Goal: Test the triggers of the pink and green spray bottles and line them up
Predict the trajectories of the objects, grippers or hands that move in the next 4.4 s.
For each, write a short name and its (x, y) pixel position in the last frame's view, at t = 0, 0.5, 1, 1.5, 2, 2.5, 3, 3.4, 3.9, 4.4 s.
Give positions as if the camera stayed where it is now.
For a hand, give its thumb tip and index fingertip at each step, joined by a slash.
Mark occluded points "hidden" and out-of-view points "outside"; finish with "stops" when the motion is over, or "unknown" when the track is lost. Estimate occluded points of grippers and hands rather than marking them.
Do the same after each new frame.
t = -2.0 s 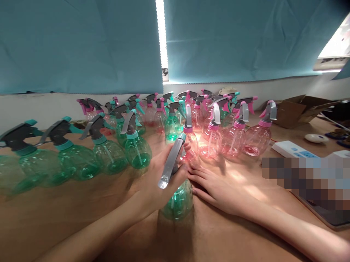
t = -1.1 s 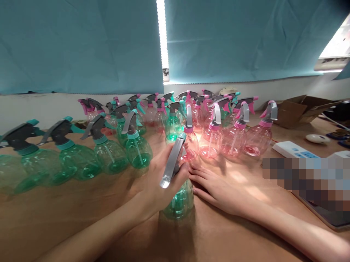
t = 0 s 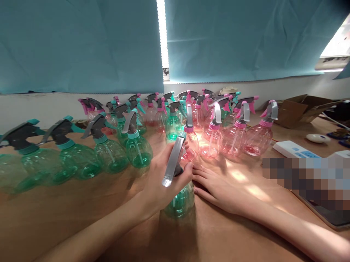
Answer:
green spray bottle: (178, 189) (177, 193) (180, 191) (179, 193) (166, 188) (162, 156) (159, 147) (160, 145) (160, 138) (160, 138)
left hand: (189, 163)/(187, 155) (184, 164)/(186, 162) (190, 161)/(190, 147) (191, 160)/(189, 148) (188, 164)/(178, 151) (147, 197)/(153, 184) (146, 199)/(154, 189) (147, 197)/(153, 187) (148, 196)/(154, 187) (163, 190)/(168, 183)
right hand: (193, 190)/(184, 179) (192, 192)/(184, 176) (193, 192)/(184, 179) (202, 188)/(187, 171) (167, 198)/(177, 180) (161, 163)/(167, 147) (158, 152)/(165, 136) (158, 150)/(164, 135) (179, 151)/(181, 144) (179, 140)/(189, 126)

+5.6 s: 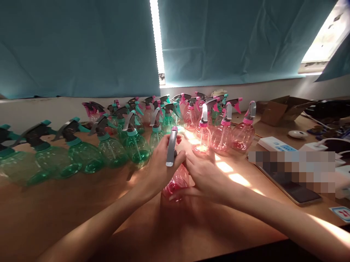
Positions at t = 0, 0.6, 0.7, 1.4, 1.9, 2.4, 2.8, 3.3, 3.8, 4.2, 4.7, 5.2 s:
pink spray bottle: (176, 177) (166, 165) (164, 163) (163, 165) (164, 164) (164, 164) (163, 164) (163, 165) stops
left hand: (183, 150)/(181, 142) (170, 148)/(174, 142) (168, 146)/(171, 141) (169, 150)/(169, 149) (172, 149)/(175, 142) (174, 147)/(178, 136) (173, 146)/(175, 138) (174, 145)/(175, 139) (173, 146)/(174, 143) (174, 146)/(168, 149) (177, 145)/(176, 138) (176, 149)/(175, 135)
right hand: (172, 193)/(173, 159) (189, 197)/(179, 167) (189, 202)/(179, 169) stops

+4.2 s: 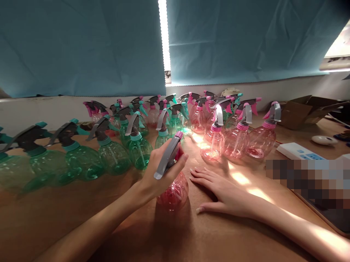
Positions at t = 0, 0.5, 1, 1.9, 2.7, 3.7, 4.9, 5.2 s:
left hand: (187, 156)/(179, 159) (190, 155)/(188, 146) (189, 160)/(187, 141) (187, 167)/(186, 138) (186, 163)/(188, 146) (182, 168)/(185, 156) (183, 164)/(185, 147) (184, 163)/(185, 148)

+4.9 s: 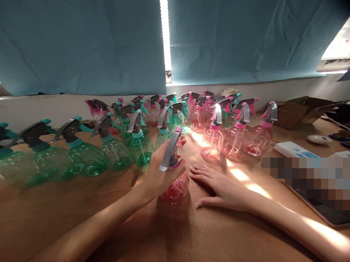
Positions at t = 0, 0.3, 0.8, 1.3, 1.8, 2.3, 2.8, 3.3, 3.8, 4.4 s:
left hand: (183, 159)/(185, 143) (183, 159)/(185, 144) (182, 159)/(184, 141) (183, 162)/(188, 142) (181, 163)/(183, 156) (183, 161)/(186, 148) (184, 162)/(187, 139) (184, 162)/(188, 138) (184, 163)/(188, 139) (183, 165)/(184, 157)

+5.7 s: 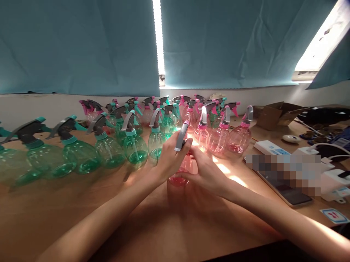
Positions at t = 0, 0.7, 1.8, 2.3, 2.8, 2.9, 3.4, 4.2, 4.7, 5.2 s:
pink spray bottle: (180, 164) (182, 146) (179, 139) stops
pink spray bottle: (201, 135) (201, 135) (201, 135) (202, 136) (207, 142) (209, 145) (200, 162) (153, 176) stops
left hand: (190, 138)/(189, 140) (168, 175)/(173, 166) (168, 175)/(171, 169) (170, 174)/(173, 168) (190, 164)/(189, 161) (196, 156)/(193, 151) (209, 146)/(196, 129) (165, 155)/(168, 141) (165, 157)/(168, 152) (163, 160)/(165, 162)
right hand: (177, 174)/(180, 148) (180, 150)/(182, 136) (186, 143)/(186, 129) (195, 134)/(200, 128) (199, 141)/(204, 137) (201, 146)/(206, 140) (192, 173)/(196, 156) (175, 193)/(172, 174) (182, 181)/(178, 174) (182, 188)/(179, 172)

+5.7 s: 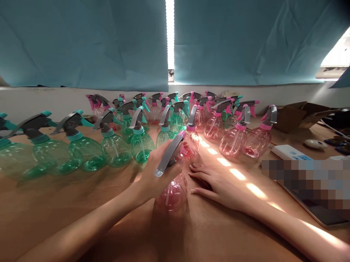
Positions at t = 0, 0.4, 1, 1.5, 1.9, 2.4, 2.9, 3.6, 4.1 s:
left hand: (180, 161)/(176, 162) (182, 161)/(176, 163) (180, 161)/(175, 163) (181, 161)/(177, 163) (181, 162)/(175, 163) (180, 161)/(174, 163) (182, 161)/(179, 164) (183, 164)/(191, 143) (185, 165)/(189, 152)

